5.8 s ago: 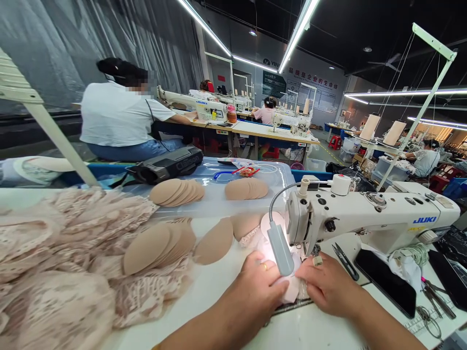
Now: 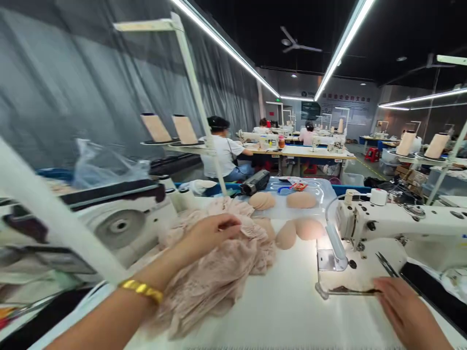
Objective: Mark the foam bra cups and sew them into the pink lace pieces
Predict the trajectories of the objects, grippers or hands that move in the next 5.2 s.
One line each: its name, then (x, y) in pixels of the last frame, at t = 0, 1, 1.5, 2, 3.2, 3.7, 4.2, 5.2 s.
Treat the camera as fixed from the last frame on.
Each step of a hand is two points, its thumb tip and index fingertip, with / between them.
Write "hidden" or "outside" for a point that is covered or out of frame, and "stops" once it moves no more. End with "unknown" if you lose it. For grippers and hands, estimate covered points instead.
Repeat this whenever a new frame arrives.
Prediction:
pink lace piece: hidden (200, 192) (185, 204) (233, 256) (291, 287) (304, 314) (298, 315) (296, 319)
metal thread snips: (386, 265) (386, 265) (386, 265) (380, 264) (380, 285) (393, 283) stops
left hand: (245, 230)/(235, 230) (193, 165)/(194, 171) (181, 152)/(185, 159) (244, 211)/(231, 219) unknown
right hand: (377, 300)/(367, 287) (378, 273)/(373, 269) (380, 273)/(375, 270) (383, 270)/(378, 263) (376, 286)/(377, 281) (326, 319)/(323, 279) (317, 321)/(303, 301) (313, 270)/(320, 282)

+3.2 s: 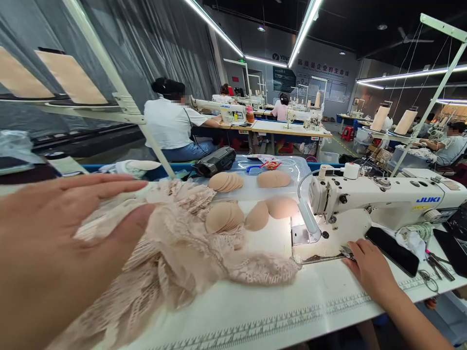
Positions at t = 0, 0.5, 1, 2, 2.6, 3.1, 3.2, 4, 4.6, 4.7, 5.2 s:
pink lace piece: (263, 267) (276, 290) (271, 290) (268, 295) (290, 290) (280, 256) (271, 242) (278, 235) (280, 234) (280, 233) (282, 225)
beige foam bra cup: (257, 217) (257, 217) (257, 217) (259, 217) (266, 285) (277, 252) (271, 246) (288, 240) (289, 239) (289, 238) hidden
metal thread snips: (348, 253) (359, 249) stops
right hand: (345, 253)/(346, 249) (297, 291)/(295, 256) (289, 293)/(275, 279) (285, 249)/(292, 259) (293, 240)/(290, 254) (298, 260)/(293, 261) (299, 259)/(289, 263) (318, 251)/(308, 256) (318, 253)/(310, 256) (319, 253)/(312, 255) (320, 249)/(317, 253)

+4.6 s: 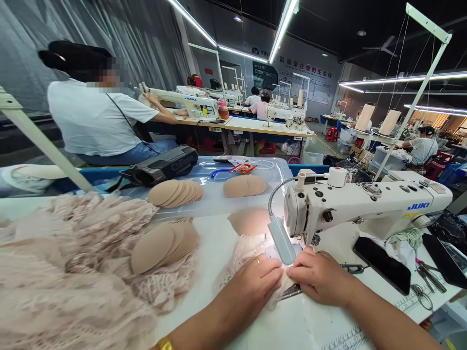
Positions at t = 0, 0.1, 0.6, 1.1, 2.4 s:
pink lace piece: (254, 257) (255, 255) (257, 244) (257, 243) (245, 311)
beige foam bra cup: (264, 264) (265, 262) hidden hidden outside
left hand: (276, 276)/(278, 287) (277, 271)/(281, 281) (285, 261)/(293, 268) (276, 253)/(285, 260) (241, 310)/(251, 292)
right hand: (302, 277)/(292, 282) (303, 276)/(294, 280) (304, 270)/(301, 276) (304, 267)/(300, 273) outside/(271, 312)

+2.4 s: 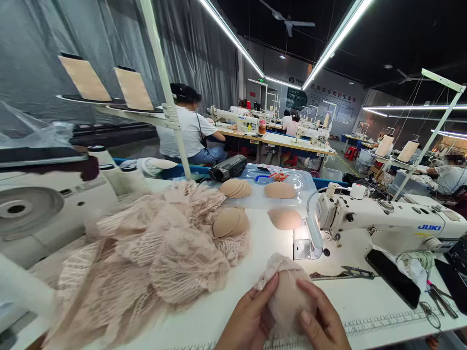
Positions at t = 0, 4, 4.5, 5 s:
pink lace piece: (281, 277) (313, 288) (307, 282) (306, 272)
beige foam bra cup: (287, 297) (311, 275) (309, 270) (306, 260)
left hand: (281, 273)/(284, 267) (299, 292)/(304, 296) (297, 277)/(293, 282) (298, 265)/(300, 271)

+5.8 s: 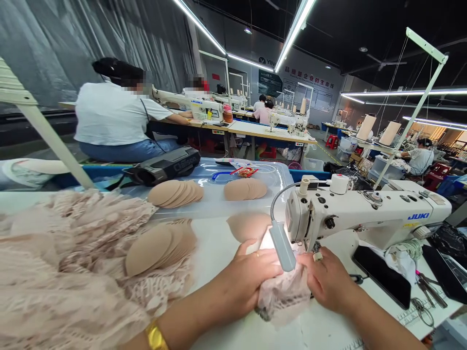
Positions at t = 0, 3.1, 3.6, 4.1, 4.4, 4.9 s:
pink lace piece: (281, 282) (285, 274) (285, 272) (284, 270) (280, 272) (278, 263)
beige foam bra cup: (279, 267) (287, 274) (286, 273) (284, 272) (279, 270) (275, 258)
right hand: (309, 274)/(295, 265) (306, 264)/(299, 262) (307, 264)/(300, 261) (307, 266)/(303, 266) (304, 276)/(299, 282) (301, 280)/(296, 288)

